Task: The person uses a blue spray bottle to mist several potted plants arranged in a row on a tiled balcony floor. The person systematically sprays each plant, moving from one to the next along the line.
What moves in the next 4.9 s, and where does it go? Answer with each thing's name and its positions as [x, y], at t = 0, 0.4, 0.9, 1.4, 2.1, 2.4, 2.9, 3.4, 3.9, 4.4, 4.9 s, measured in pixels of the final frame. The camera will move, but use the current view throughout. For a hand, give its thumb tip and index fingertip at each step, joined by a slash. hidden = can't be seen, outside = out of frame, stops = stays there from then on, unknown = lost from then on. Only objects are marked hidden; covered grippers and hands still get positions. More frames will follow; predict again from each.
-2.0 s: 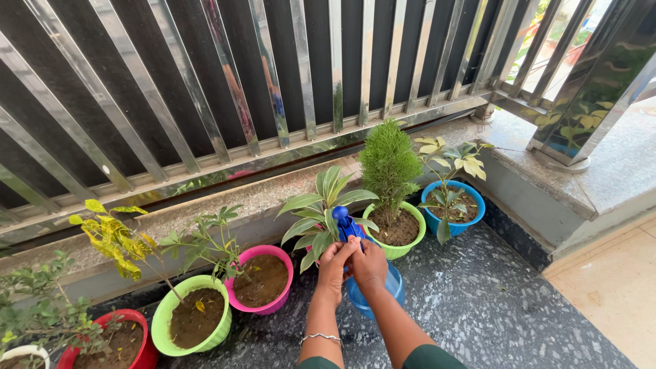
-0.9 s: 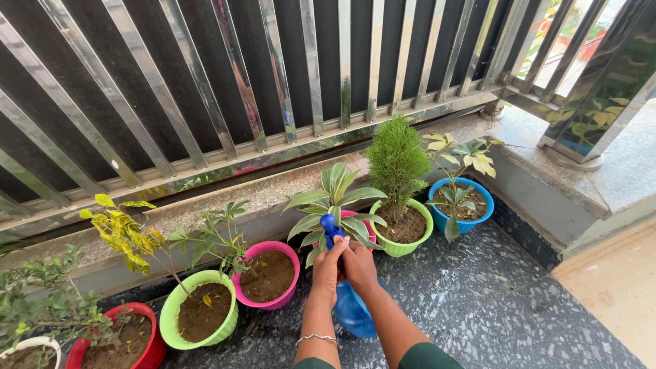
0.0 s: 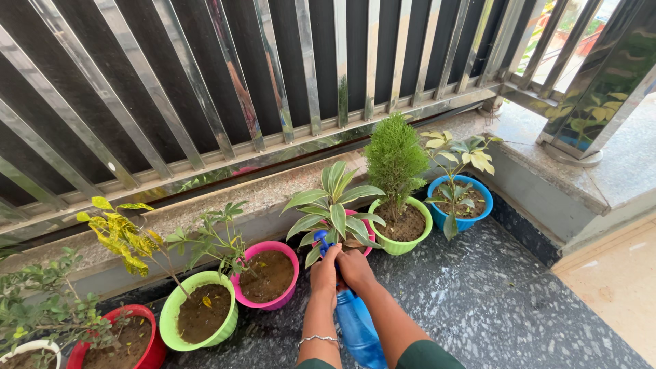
blue pump spray bottle: [348, 305] [353, 307] [357, 307] [370, 304] [409, 248] [425, 252] [422, 252] [426, 253] [427, 259] [422, 275] [424, 256]
left hand: [338, 244]/[339, 264] [340, 246]/[342, 270] [348, 245]/[349, 267] [360, 243]/[363, 261] [385, 238]/[386, 237] [396, 235]/[395, 235] [400, 231]/[399, 233] [419, 227]/[418, 229] [429, 228]/[427, 230] [422, 230]/[422, 236] [420, 223]/[419, 225]
right hand: [334, 254]/[334, 269] [337, 252]/[340, 271] [347, 254]/[348, 275] [358, 249]/[358, 273] [384, 236]/[391, 246] [393, 231]/[401, 243] [397, 226]/[402, 241] [417, 219]/[414, 235] [424, 223]/[419, 237] [418, 226]/[416, 242] [417, 218]/[415, 231]

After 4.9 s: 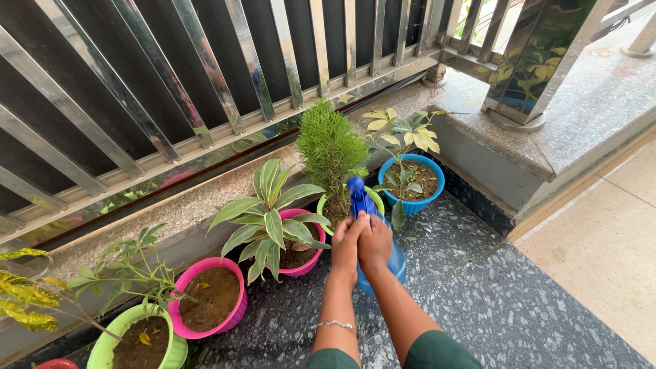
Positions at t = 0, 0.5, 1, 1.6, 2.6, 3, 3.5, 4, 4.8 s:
blue pump spray bottle: [373, 252] [356, 221] [343, 221] [348, 215] [363, 208] [353, 205] [351, 208] [348, 217] [372, 210]
left hand: [363, 219]/[364, 219] [371, 142]/[351, 168] [369, 139]/[352, 165] [368, 128]/[366, 148] [373, 111]/[355, 144] [354, 107]/[345, 139] [347, 114]/[342, 147] [335, 122]/[345, 149] [385, 135]/[380, 143]
right hand: [362, 211]/[363, 223] [359, 136]/[353, 160] [342, 121]/[333, 135] [343, 112]/[330, 137] [355, 108]/[348, 132] [339, 109]/[334, 135] [335, 116]/[330, 144] [334, 132]/[331, 162] [375, 130]/[366, 147]

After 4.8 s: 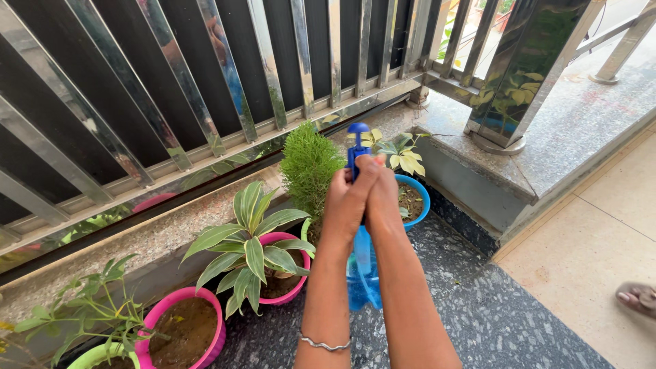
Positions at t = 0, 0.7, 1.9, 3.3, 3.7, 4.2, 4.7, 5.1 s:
blue pump spray bottle: [362, 238] [389, 235] [397, 229] [390, 262] [386, 274] stops
left hand: [373, 164]/[369, 170] [408, 161]/[398, 173] [414, 161]/[408, 169] [406, 188]/[404, 202] [406, 204]/[406, 221] [403, 208]/[402, 224] [400, 207]/[398, 222] [402, 207]/[405, 216]
right hand: [363, 157]/[354, 173] [396, 154]/[386, 169] [400, 149]/[392, 180] [400, 184]/[388, 205] [397, 206]/[389, 223] [391, 205]/[385, 224] [390, 205]/[382, 225] [396, 206]/[388, 226]

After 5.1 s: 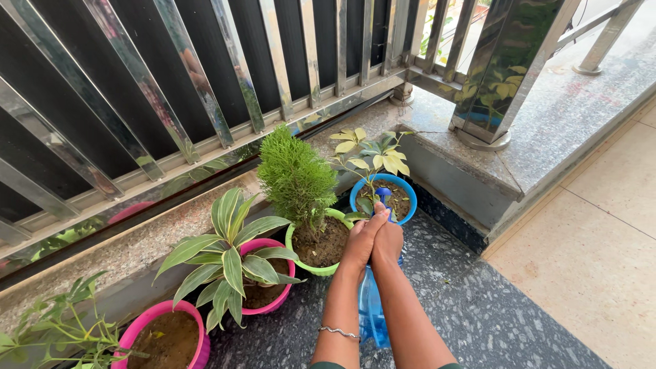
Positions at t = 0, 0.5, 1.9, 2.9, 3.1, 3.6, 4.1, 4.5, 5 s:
blue pump spray bottle: [370, 280] [369, 279] [313, 282] [317, 303] [317, 306] [321, 305] [328, 353] [318, 365] outside
left hand: [384, 214]/[389, 222] [381, 212]/[382, 223] [312, 200]/[313, 221] [315, 225]/[320, 241] [315, 230]/[322, 242] [316, 236]/[321, 245] [335, 293]/[330, 300] [308, 287]/[313, 310] [291, 300]/[296, 319]
right hand: [380, 210]/[373, 231] [373, 210]/[367, 229] [301, 204]/[300, 209] [306, 224]/[306, 243] [306, 232]/[310, 244] [312, 234]/[320, 248] [330, 290]/[323, 306] [309, 295]/[303, 322] [287, 308]/[280, 335]

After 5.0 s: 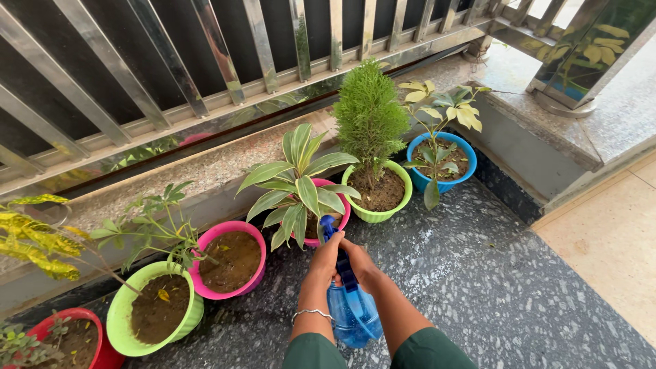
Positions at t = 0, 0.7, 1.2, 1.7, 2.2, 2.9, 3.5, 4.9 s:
blue pump spray bottle: [348, 294] [326, 299] [315, 310] [325, 306] [337, 302] [340, 289] stops
left hand: [341, 231]/[343, 249] [310, 240]/[318, 263] [301, 239]/[312, 263] [301, 235]/[314, 260] [318, 220]/[336, 240] [341, 229]/[340, 244] [339, 231]/[339, 247] [329, 219]/[337, 247]
right hand: [339, 237]/[331, 259] [307, 245]/[305, 273] [297, 249]/[293, 276] [304, 241]/[304, 272] [323, 229]/[332, 255] [335, 233]/[327, 255] [330, 232]/[323, 254] [334, 227]/[326, 254]

